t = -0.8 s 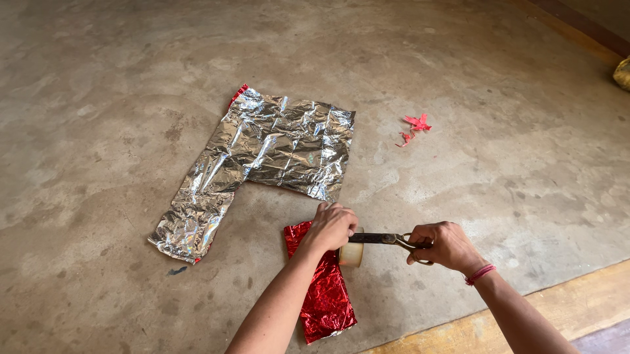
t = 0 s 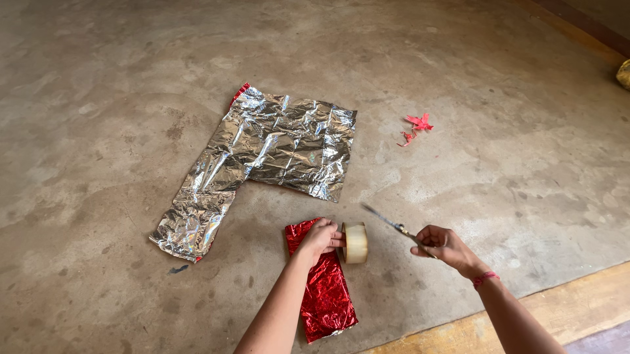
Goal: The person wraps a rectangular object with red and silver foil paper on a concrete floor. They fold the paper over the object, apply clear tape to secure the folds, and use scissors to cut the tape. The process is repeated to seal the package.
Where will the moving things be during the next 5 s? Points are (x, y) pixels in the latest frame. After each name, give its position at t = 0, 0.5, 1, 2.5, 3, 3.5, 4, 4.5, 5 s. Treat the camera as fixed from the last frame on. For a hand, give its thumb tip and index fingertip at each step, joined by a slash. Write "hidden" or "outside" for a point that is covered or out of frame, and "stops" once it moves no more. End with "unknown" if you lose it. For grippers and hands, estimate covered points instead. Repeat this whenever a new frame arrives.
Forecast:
metal scissors with brass handles: (404, 231) (405, 241) stops
roll of clear tape: (354, 243) (354, 242) (353, 238) (391, 243) stops
cut piece of clear tape: hidden hidden hidden (310, 296) (317, 301) (322, 287) (313, 297) (311, 300) (308, 300)
left hand: (334, 225)/(336, 224) (324, 219)/(336, 230) (317, 217)/(334, 231) (265, 315)/(305, 294) (279, 322)/(317, 302) (332, 337)/(315, 303) (335, 352)/(315, 321) stops
right hand: (412, 250)/(416, 247) (406, 265)/(415, 258) (360, 249)/(362, 239) (367, 280)/(365, 271) (327, 304)/(334, 289) (334, 287)/(336, 276) (324, 296)/(323, 285) (320, 297)/(320, 289) (312, 306)/(320, 291)

